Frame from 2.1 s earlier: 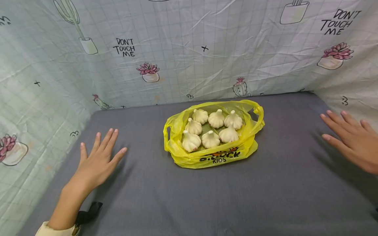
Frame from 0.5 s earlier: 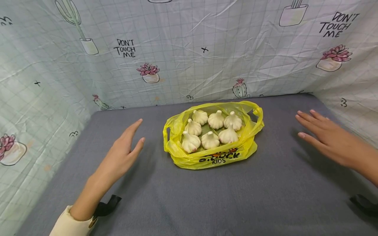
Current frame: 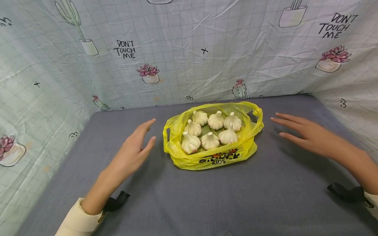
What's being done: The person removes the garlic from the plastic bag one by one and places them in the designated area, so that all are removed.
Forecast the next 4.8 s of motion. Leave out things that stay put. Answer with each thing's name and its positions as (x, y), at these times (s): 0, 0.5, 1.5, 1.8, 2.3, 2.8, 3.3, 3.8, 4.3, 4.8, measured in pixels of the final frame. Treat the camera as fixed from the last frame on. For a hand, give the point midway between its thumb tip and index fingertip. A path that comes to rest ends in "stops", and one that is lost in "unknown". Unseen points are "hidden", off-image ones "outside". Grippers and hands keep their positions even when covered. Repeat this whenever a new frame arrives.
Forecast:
left hand: (155, 129) (167, 129) (185, 132) (187, 135) (190, 138) (191, 138) (194, 138) stops
right hand: (275, 128) (257, 123) (244, 118) (244, 122) (243, 126) stops

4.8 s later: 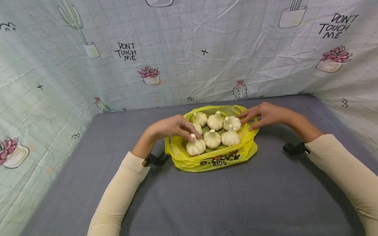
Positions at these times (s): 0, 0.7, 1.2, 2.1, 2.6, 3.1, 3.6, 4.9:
white garlic bulb: (196, 146) (186, 138) (179, 136) (161, 132) (153, 127) (141, 125) (132, 122) (128, 121)
left hand: (196, 139) (186, 129) (179, 127) (161, 123) (152, 118) (140, 115) (131, 113) (127, 111)

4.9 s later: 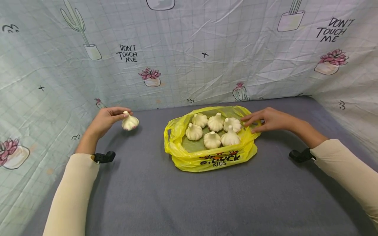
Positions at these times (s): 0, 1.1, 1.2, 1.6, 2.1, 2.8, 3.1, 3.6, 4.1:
white garlic bulb: (130, 122) (125, 125) stops
left hand: (128, 113) (123, 117) (123, 116) (123, 104) (154, 103) (190, 118) (198, 122) (206, 125) (213, 131)

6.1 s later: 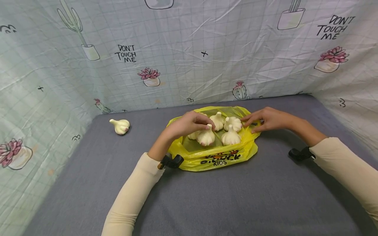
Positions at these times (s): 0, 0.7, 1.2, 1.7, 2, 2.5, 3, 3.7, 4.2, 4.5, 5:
white garlic bulb: (206, 136) (196, 131) (191, 129) (190, 130) (187, 131) (179, 132) (166, 132) (157, 129) (153, 127) (153, 125) (147, 123)
left hand: (212, 129) (201, 122) (195, 120) (194, 120) (190, 121) (181, 122) (167, 122) (158, 120) (152, 119) (152, 116) (146, 115)

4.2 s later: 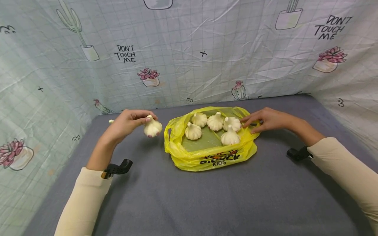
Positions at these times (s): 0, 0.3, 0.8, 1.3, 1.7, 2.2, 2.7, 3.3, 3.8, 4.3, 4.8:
white garlic bulb: (152, 127) (154, 125) (148, 123) (143, 125) (137, 125) (133, 125) stops
left hand: (152, 119) (151, 116) (146, 115) (140, 115) (135, 115) (132, 116) (131, 115) (132, 118) (133, 114) (148, 109) (167, 111)

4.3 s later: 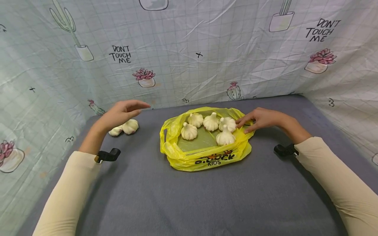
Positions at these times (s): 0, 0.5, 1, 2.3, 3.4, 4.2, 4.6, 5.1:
left hand: (144, 109) (163, 112) (176, 113) (207, 123) (222, 128) (223, 129) (227, 132) (227, 138)

